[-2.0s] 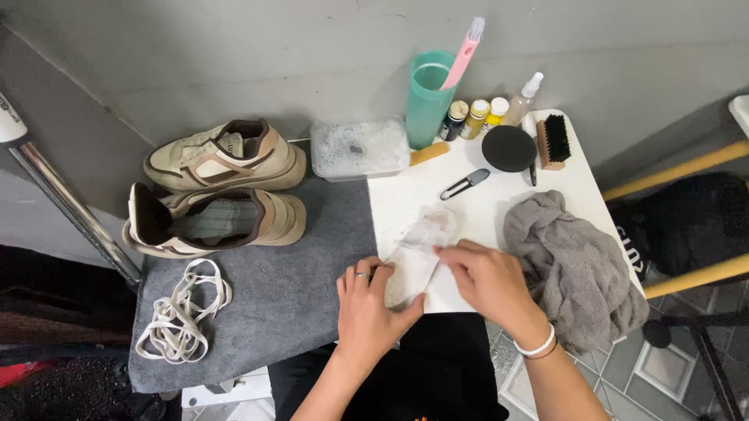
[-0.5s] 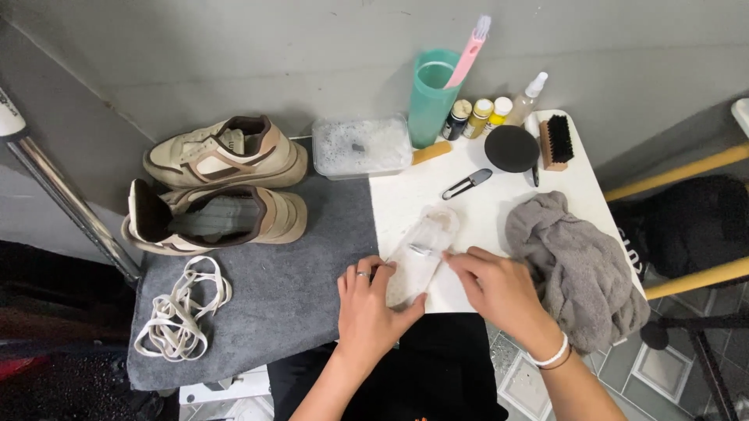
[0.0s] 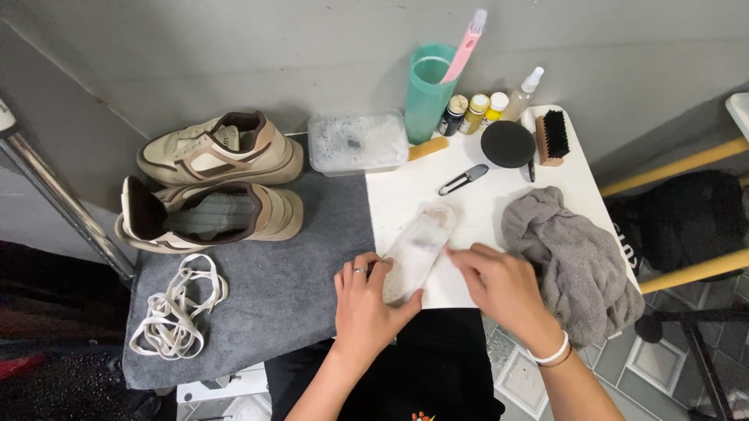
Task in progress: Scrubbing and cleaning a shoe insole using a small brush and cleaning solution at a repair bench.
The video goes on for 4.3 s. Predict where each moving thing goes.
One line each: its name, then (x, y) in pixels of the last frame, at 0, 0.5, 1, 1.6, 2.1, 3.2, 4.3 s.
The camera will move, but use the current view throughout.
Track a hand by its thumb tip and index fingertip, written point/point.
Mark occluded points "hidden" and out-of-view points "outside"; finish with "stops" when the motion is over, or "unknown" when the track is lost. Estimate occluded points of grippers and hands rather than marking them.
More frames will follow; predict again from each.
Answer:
small white toothbrush: (438, 249) (449, 239) (455, 238) (443, 259) (439, 264) (448, 261) (433, 259)
right hand: (455, 261)/(454, 270) (468, 254)/(457, 258) (473, 255)/(461, 256) (461, 275)/(457, 282) (459, 279)/(452, 282) (466, 278)/(458, 281) (447, 291)/(438, 268)

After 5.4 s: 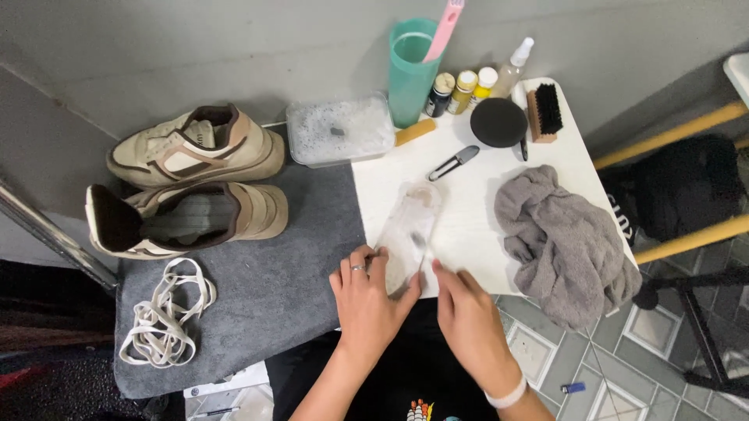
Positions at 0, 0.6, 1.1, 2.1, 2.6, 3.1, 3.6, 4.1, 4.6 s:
small white toothbrush: (429, 254) (424, 243) (431, 259) (423, 236) (422, 229) (432, 239) (437, 243) (436, 239) (438, 234)
right hand: (442, 285)/(433, 261) (438, 271)/(427, 250) (449, 288)/(437, 271) (442, 260)/(428, 244) (440, 251)/(427, 235) (451, 264)/(439, 247) (454, 266)/(443, 255) (451, 262)/(440, 247) (450, 257)/(442, 241)

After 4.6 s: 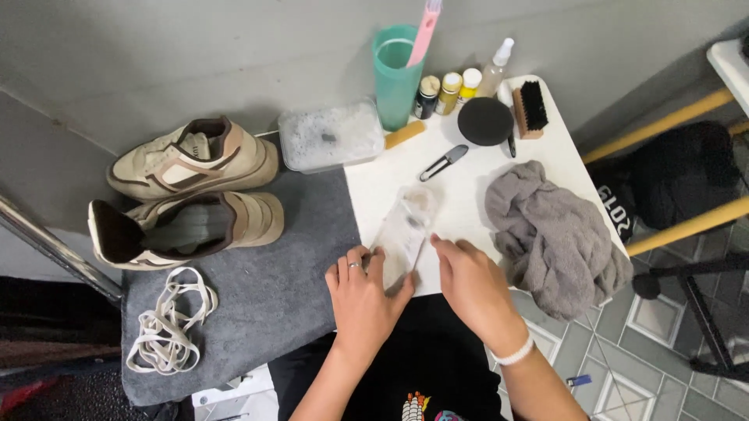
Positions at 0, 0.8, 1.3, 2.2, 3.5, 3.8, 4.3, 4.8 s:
small white toothbrush: (428, 233) (423, 215) (426, 220) (438, 240) (421, 244) (416, 257) (425, 225) (418, 227)
right hand: (441, 255)/(433, 239) (441, 236)/(428, 223) (443, 241)/(433, 226) (457, 262)/(443, 245) (440, 263)/(427, 255) (437, 271)/(420, 263) (440, 243)/(430, 243) (436, 238)/(425, 232)

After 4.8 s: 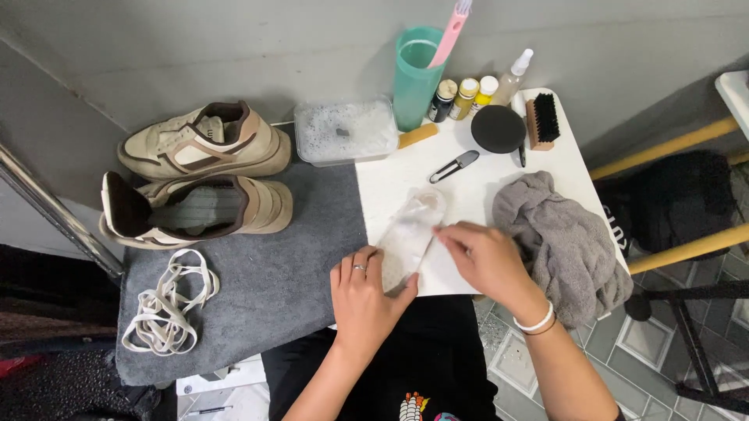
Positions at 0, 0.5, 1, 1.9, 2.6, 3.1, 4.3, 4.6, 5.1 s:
small white toothbrush: (426, 227) (424, 229) (427, 233) (433, 214) (443, 216) (433, 236) (436, 242) (449, 219) (445, 242)
right hand: (443, 239)/(432, 233) (441, 241)/(432, 242) (443, 242)/(433, 241) (448, 228)/(441, 228) (461, 234)/(452, 235) (449, 249)/(443, 259) (453, 258)/(446, 263) (465, 238)/(456, 227) (461, 260)/(450, 255)

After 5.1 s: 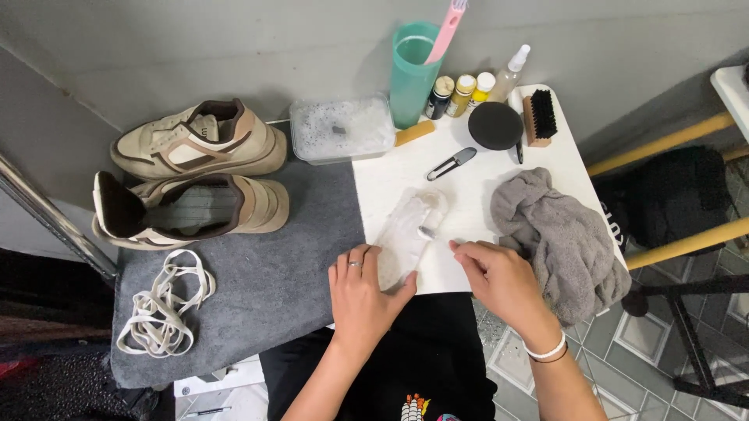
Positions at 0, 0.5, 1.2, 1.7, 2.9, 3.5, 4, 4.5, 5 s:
small white toothbrush: (444, 240) (448, 213) (424, 246) (410, 142) (421, 147) (386, 170) (447, 211) (431, 223) (423, 259)
right hand: (460, 258)/(449, 253) (464, 230)/(453, 224) (439, 257)/(433, 268) (426, 159)/(411, 136) (440, 159)/(427, 158) (400, 188)/(395, 184) (463, 230)/(456, 227) (454, 240)/(446, 249) (447, 270)/(436, 280)

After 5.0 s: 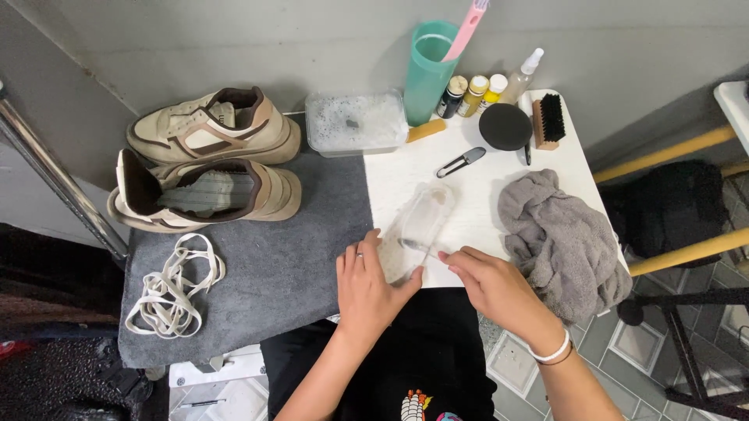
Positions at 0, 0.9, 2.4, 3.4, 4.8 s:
small white toothbrush: (431, 251) (457, 228) (445, 242) (422, 244) (367, 153)
right hand: (454, 263)/(443, 272) (479, 246)/(469, 252) (468, 265)/(454, 268) (442, 259)/(432, 265) (385, 174)/(372, 155)

